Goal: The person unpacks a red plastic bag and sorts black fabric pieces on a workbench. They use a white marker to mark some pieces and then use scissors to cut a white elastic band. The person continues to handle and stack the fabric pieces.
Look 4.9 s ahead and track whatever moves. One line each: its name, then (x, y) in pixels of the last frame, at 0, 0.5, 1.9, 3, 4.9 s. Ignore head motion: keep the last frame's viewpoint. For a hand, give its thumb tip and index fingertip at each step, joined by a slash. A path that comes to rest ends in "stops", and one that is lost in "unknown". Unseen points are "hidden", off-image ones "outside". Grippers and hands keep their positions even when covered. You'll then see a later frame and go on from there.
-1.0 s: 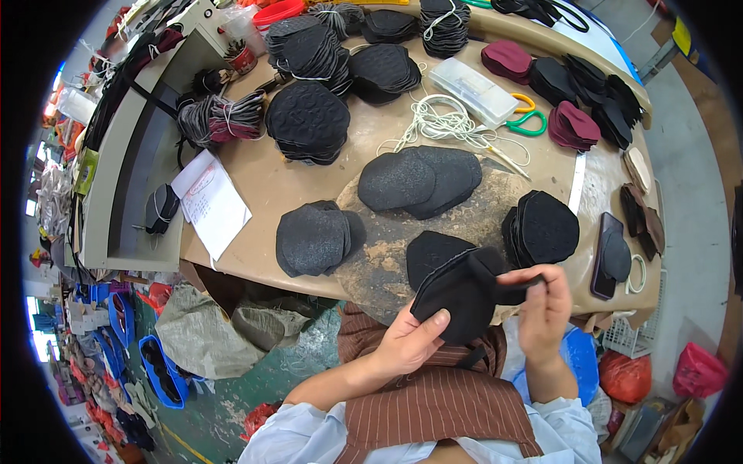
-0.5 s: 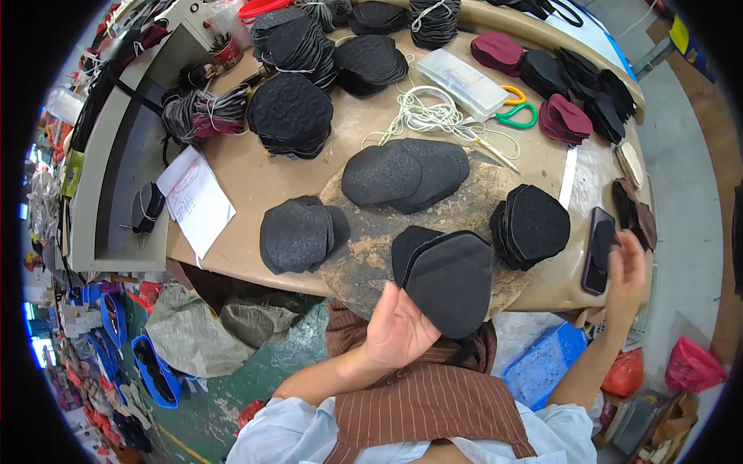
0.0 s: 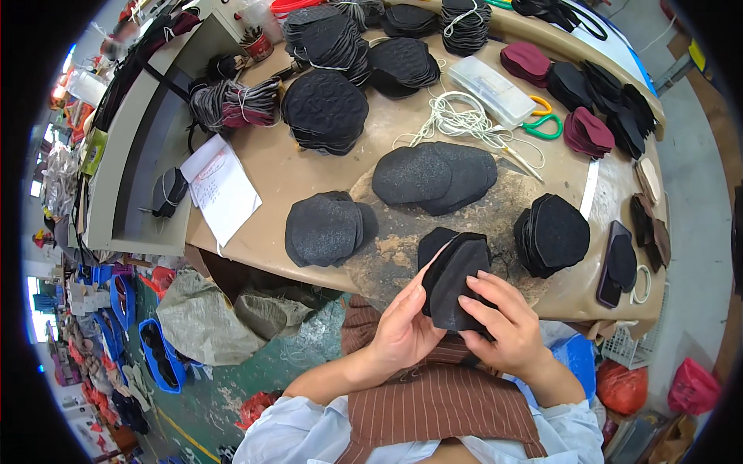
stack of dark fabric pieces: (456, 282) (449, 276) (423, 281) (225, 209) (247, 206)
black fabric piece: hidden (485, 344) hidden (504, 256) hidden
black fabric pieces with faint markings: (434, 244) (434, 244) (434, 244) (434, 244) (429, 285)
left hand: (422, 282)/(450, 253) (406, 270)/(433, 249) (374, 292)/(405, 271) (221, 224)/(224, 210) (412, 359)/(414, 332)
right hand: (469, 329)/(465, 299) (496, 352)/(498, 336) (445, 319)/(432, 303) (526, 273)/(527, 264) (466, 295)/(471, 287)

